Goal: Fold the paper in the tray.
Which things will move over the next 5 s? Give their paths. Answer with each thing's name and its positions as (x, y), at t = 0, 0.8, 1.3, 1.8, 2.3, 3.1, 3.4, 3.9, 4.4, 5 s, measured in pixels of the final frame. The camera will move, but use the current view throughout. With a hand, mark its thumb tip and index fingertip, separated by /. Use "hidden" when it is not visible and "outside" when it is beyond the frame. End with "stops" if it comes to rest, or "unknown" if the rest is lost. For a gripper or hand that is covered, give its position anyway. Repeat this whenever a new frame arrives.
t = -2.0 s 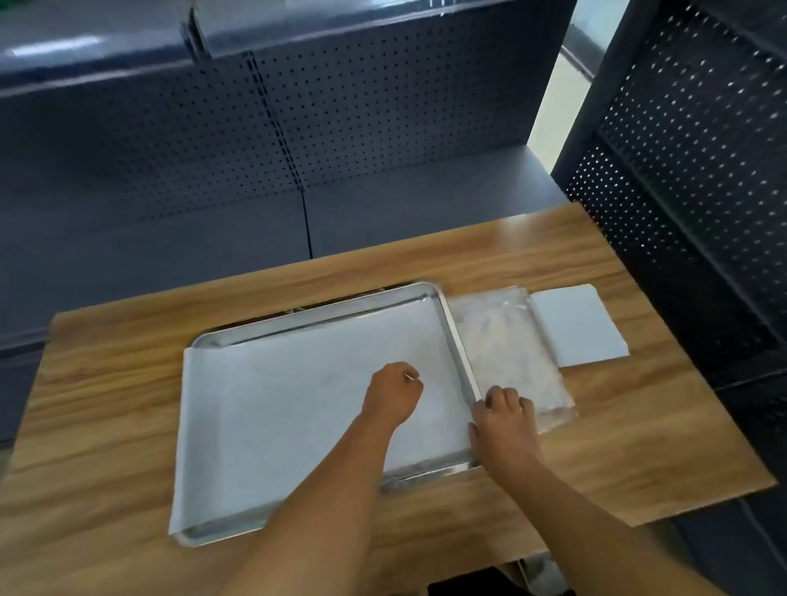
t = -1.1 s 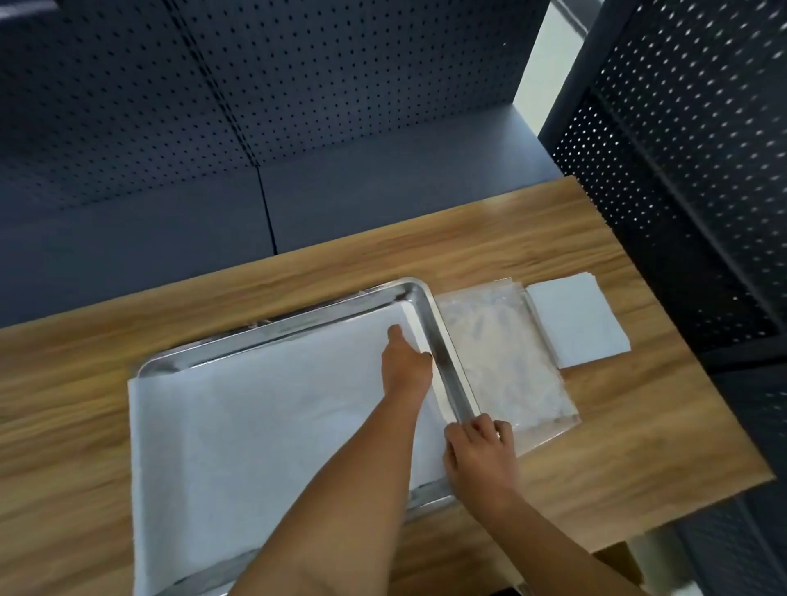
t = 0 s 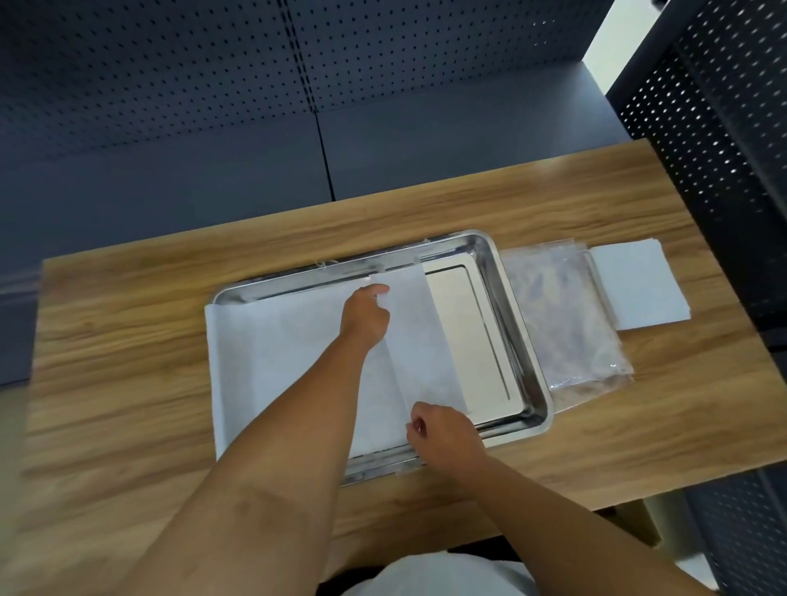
white paper sheet: (332, 375) (326, 371) (327, 366) (328, 366) (330, 372) (356, 374) (346, 377) (341, 382) (357, 366) (357, 364)
left hand: (374, 312)/(384, 287) (373, 302)/(388, 284) (421, 282)/(423, 276) (424, 275)/(427, 267) (394, 284)/(397, 280) (211, 447)/(216, 447) (216, 449)/(215, 446) (215, 456)/(207, 449) (284, 445)/(287, 423) (319, 450)/(325, 423)
right hand: (410, 421)/(416, 428) (420, 400)/(423, 412) (439, 392)/(430, 400) (437, 392)/(429, 404) (437, 398)/(430, 406) (291, 349)/(291, 358) (254, 361)/(257, 369) (235, 359)/(244, 370) (252, 366)/(271, 332) (291, 344)/(290, 332)

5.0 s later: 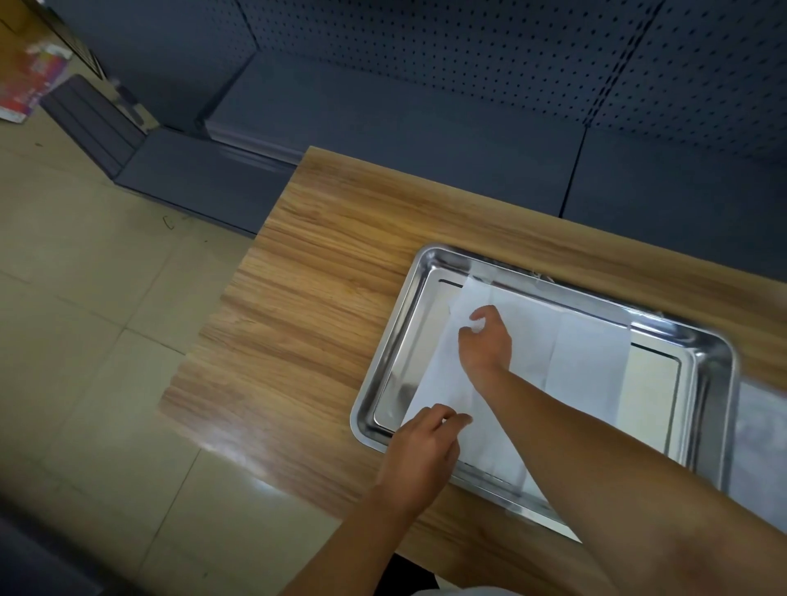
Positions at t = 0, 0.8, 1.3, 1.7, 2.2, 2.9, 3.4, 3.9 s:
left hand: (454, 440)/(472, 421) (490, 441)/(503, 412) (507, 446)/(515, 433) (508, 448)/(516, 435) (454, 370)/(463, 361) (480, 288)/(482, 290) (473, 291)/(467, 291) (474, 296)/(475, 300)
right hand: (466, 328)/(472, 318) (517, 322)/(510, 322) (537, 328)/(532, 324) (542, 331)/(536, 327) (526, 351)/(520, 357) (459, 428)/(451, 434) (423, 412)/(431, 420) (423, 423)/(424, 429)

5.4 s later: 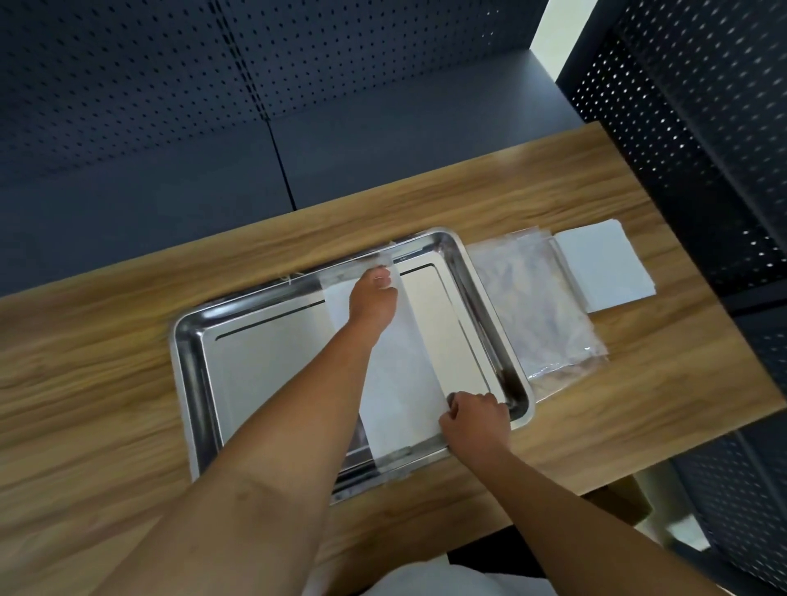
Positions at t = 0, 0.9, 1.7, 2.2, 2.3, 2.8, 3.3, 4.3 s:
white paper sheet: (391, 366) (388, 363) (382, 359) (385, 352) (387, 351) (390, 355) (384, 393) (389, 451)
left hand: (388, 294)/(392, 274) (353, 362)/(344, 366) (342, 360)/(341, 358) (354, 355)/(350, 338) (357, 355)/(351, 336) (346, 358)/(347, 344) (332, 373)/(334, 373) (341, 455)/(342, 412)
right hand: (455, 411)/(453, 411) (419, 345)/(420, 345) (416, 347)/(420, 328) (422, 335)/(412, 320) (419, 331)/(413, 316) (432, 322)/(422, 322) (425, 363)/(434, 365) (422, 446)/(400, 414)

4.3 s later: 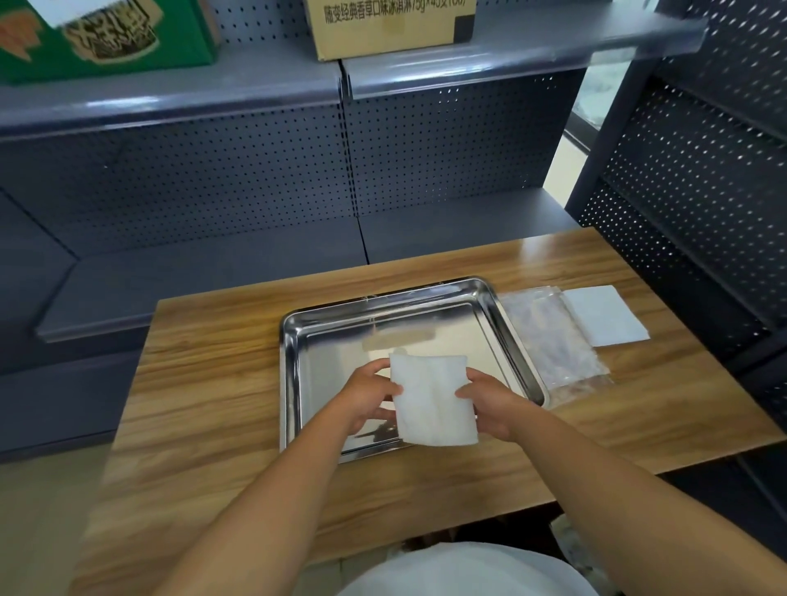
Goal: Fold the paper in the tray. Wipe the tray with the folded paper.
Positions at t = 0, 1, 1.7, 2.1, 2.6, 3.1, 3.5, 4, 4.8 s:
white paper sheet: (434, 399) (473, 378) (488, 366) (395, 387) (301, 415) (356, 398) (474, 339) (464, 337) (333, 371)
left hand: (401, 390)/(403, 364) (435, 334)/(437, 350) (289, 415)/(287, 377) (283, 420)/(287, 379) (284, 420)/(287, 377) (286, 413)/(287, 382) (290, 385)/(286, 377) (292, 389)/(297, 364) (285, 391)/(285, 361)
right hand: (458, 398)/(443, 379) (477, 372)/(471, 367) (491, 374)/(493, 369) (397, 396)/(401, 388) (303, 431)/(302, 420) (349, 388)/(358, 392) (474, 331)/(480, 329) (459, 329)/(466, 317) (327, 367)/(329, 352)

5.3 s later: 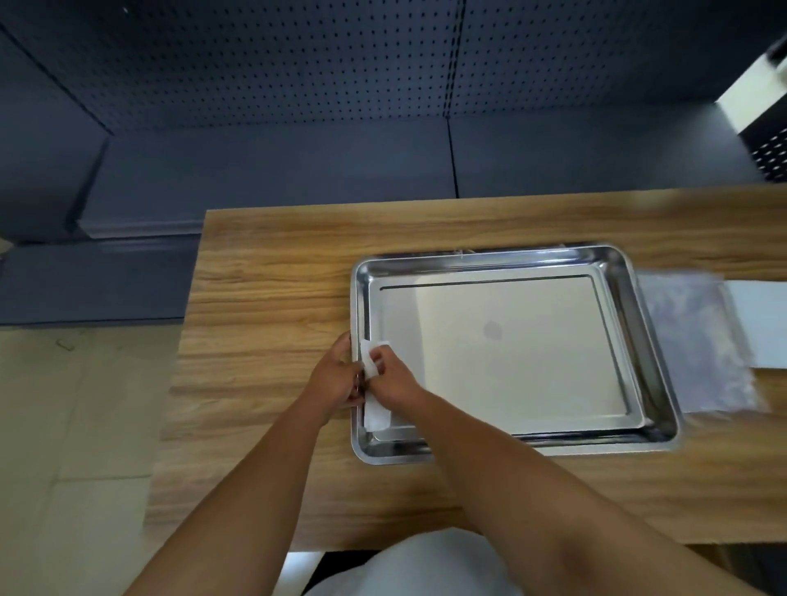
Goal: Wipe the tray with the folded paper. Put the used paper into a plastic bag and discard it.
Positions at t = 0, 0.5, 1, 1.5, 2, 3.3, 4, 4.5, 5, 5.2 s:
white paper sheet: (374, 386) (393, 405) (443, 437) (560, 443) (779, 469) outside (706, 418) (629, 403) (609, 407) (602, 409)
clear plastic zip bag: (698, 343) (698, 343) (698, 343) (698, 343) (698, 343) (769, 339) (567, 377) (531, 391) (529, 384) (512, 374)
left hand: (356, 366)/(367, 334) (353, 356)/(343, 331) (426, 400)/(431, 389) (557, 392)/(558, 383) (699, 384)/(701, 370) (769, 352)/outside (520, 360)/(520, 355) (478, 379)/(485, 368) (534, 389)/(527, 370) (589, 414)/(562, 383)
right hand: (362, 382)/(364, 365) (392, 400)/(387, 392) (443, 433)/(425, 410) (564, 454)/(535, 426) (761, 426)/(761, 440) outside (671, 411)/(658, 398) (623, 405)/(624, 398) (587, 406)/(587, 405) (581, 406)/(574, 405)

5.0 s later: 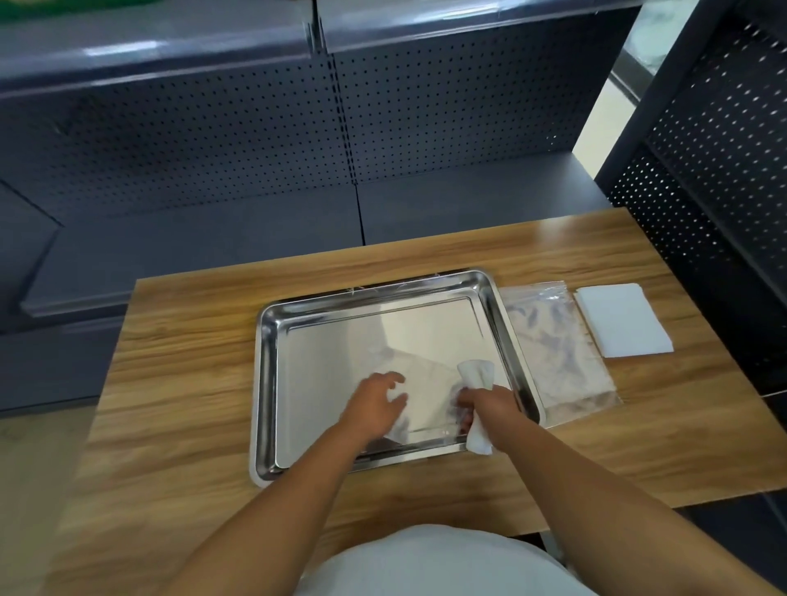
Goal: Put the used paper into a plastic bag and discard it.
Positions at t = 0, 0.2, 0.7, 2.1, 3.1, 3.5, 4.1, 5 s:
white paper sheet: (477, 406) (473, 409) (474, 414) (440, 365) (392, 345) (413, 343) (414, 334) (474, 353)
clear plastic zip bag: (414, 396) (399, 389) (395, 392) (420, 361) (394, 335) (409, 336) (420, 331) (474, 338)
left hand: (408, 397)/(406, 382) (454, 412)/(439, 390) (440, 397)/(440, 384) (402, 323)/(415, 318) (374, 306)/(393, 299) (383, 325)/(380, 317) (374, 303)/(373, 306) (478, 305)/(468, 309)
right hand: (459, 407)/(460, 406) (455, 408)/(451, 409) (452, 401)/(454, 413) (421, 369)/(413, 344) (427, 306)/(410, 303) (437, 283)/(430, 283) (463, 291)/(464, 296) (473, 299)/(471, 296)

